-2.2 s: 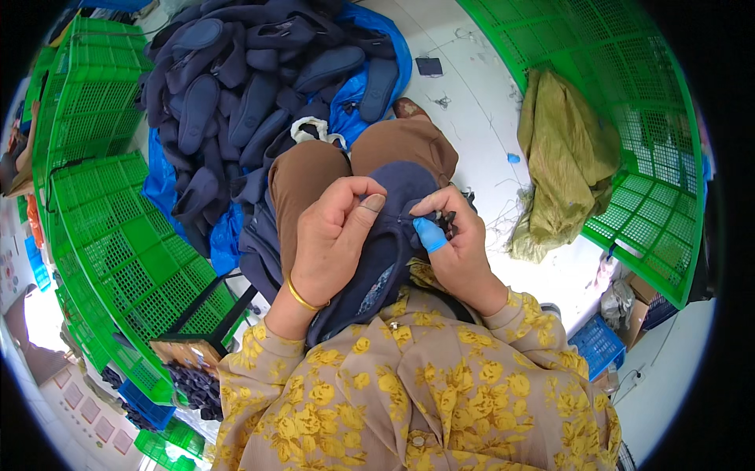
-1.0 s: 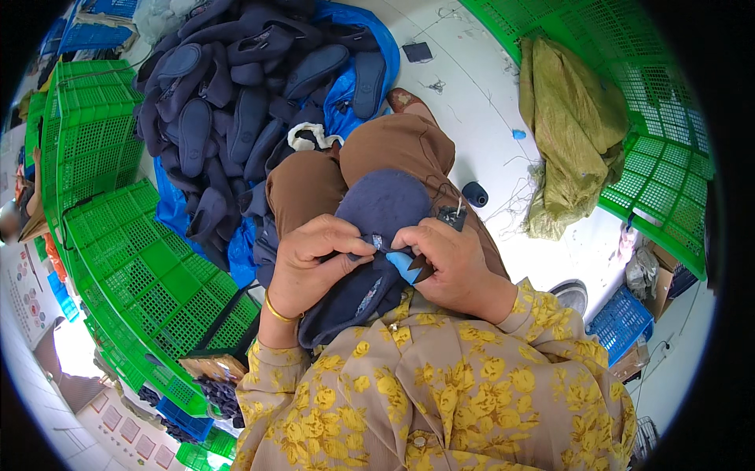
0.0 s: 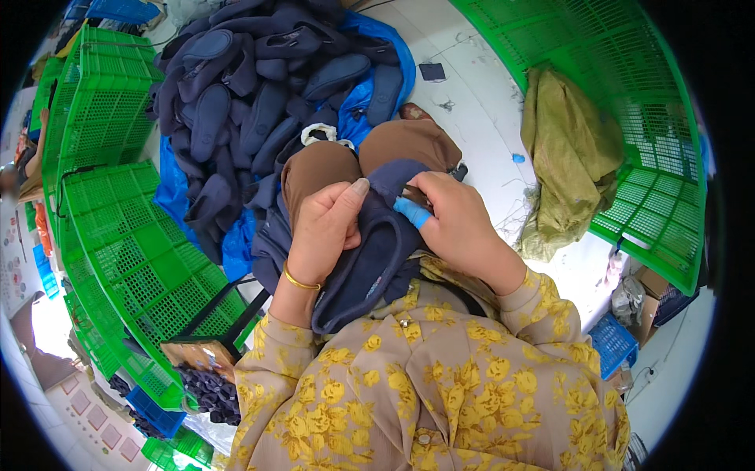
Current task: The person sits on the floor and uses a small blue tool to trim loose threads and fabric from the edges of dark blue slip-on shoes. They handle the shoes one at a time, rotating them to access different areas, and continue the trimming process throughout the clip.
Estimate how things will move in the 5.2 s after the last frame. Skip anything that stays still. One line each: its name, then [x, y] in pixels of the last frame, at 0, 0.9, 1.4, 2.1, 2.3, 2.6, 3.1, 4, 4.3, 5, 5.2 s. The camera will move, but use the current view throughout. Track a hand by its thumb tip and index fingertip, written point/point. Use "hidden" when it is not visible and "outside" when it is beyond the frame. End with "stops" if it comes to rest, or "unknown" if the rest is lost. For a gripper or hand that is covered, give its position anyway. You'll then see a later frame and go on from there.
black thread snips: [434, 188] [427, 182] [441, 200] [432, 190] [431, 190] [431, 191] [432, 191] [471, 229] [453, 236] [483, 265] [495, 270]
left hand: [360, 181]/[352, 215] [366, 203]/[357, 178] [380, 198]/[372, 197] [345, 210]/[339, 199] [323, 202]/[318, 197] [364, 213]/[357, 204] [350, 186]/[349, 187] [359, 207]/[369, 197] [357, 198]/[364, 193] [346, 159]/[334, 184] [360, 160]/[343, 188]
right hand: [411, 209]/[414, 193] [417, 197]/[409, 192] [406, 220]/[413, 200] [406, 201]/[411, 191] [406, 200]/[410, 193] [403, 201]/[408, 193] [404, 201]/[406, 187] [438, 236]/[428, 249] [439, 246]/[431, 233] [464, 277]/[470, 276] [473, 285]/[487, 287]

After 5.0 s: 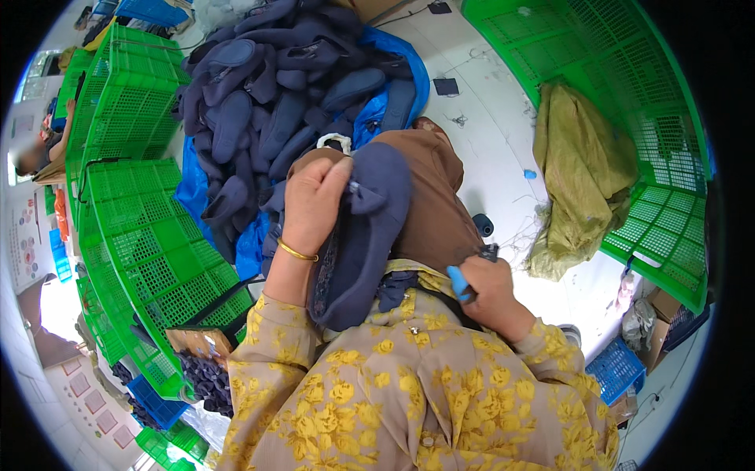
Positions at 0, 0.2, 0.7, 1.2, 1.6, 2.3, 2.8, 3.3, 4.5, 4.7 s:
navy slip-on shoe with bow: [363, 235] [370, 234] [374, 238] [375, 243] [376, 239] [378, 240] [382, 241] [393, 240] [386, 243] [386, 245]
black thread snips: [479, 272] [490, 277] [564, 241] [449, 236] [467, 197] [453, 194] [445, 215] [463, 231] [468, 205] [468, 208]
left hand: [347, 163]/[337, 186] [360, 164]/[344, 190] [359, 177]/[370, 180] [385, 191]/[388, 185] [381, 186]/[380, 172] [384, 194]/[384, 183] [393, 168]/[379, 190] [391, 175]/[384, 200] [412, 195]/[403, 192] [414, 206]/[406, 195]
right hand: [459, 283]/[465, 282] [467, 291]/[481, 294] [555, 219]/[551, 225] [416, 241]/[421, 258] [440, 210]/[435, 189] [428, 199]/[419, 170] [416, 216]/[434, 223] [424, 240]/[449, 249] [442, 193]/[443, 210] [444, 196]/[444, 219]

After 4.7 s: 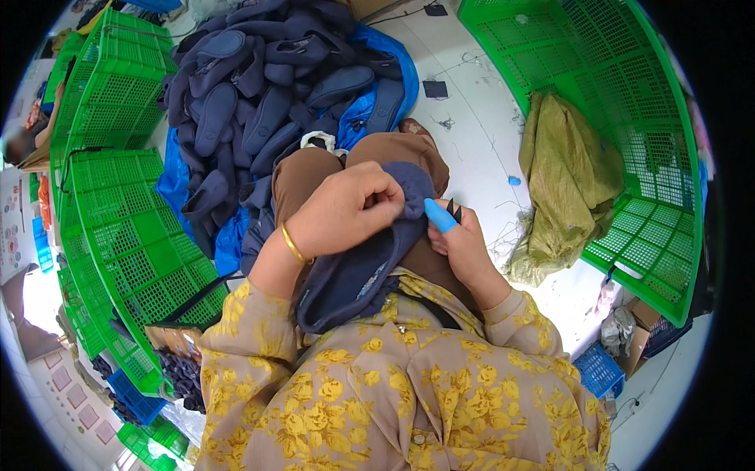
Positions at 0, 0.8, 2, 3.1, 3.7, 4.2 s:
black thread snips: [452, 217] [448, 252] [428, 248] [423, 243] [420, 238] [416, 238]
left hand: [397, 212]/[390, 200] [364, 243]/[360, 234] [351, 238]/[354, 225] [359, 229]/[356, 220] [364, 224]/[364, 208] [366, 225]/[364, 209]
right hand: [428, 203]/[427, 226] [425, 240]/[414, 241] [400, 259]/[392, 246] [409, 259]/[389, 239] [407, 256]/[392, 233] [400, 248]/[395, 227]

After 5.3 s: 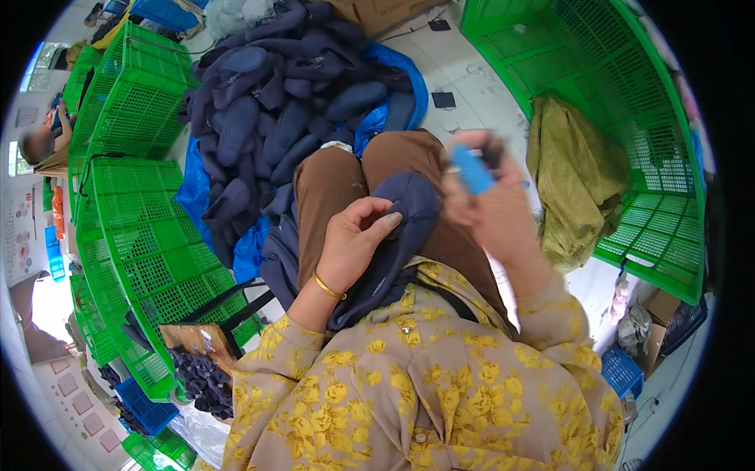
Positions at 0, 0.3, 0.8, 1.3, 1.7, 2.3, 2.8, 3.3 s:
black thread snips: [486, 159] [479, 187] [470, 219] [448, 189] [455, 197] [435, 283] [456, 219] [432, 215]
sewing needle with dark thread: hidden hidden hidden hidden hidden hidden [426, 231] [402, 238]
left hand: [393, 217]/[393, 209] [396, 217]/[395, 216] [399, 217]/[397, 216] [391, 211]/[387, 206] [391, 210]/[387, 206] [401, 236]/[395, 237] [383, 243]/[387, 240] [384, 233]/[387, 233]

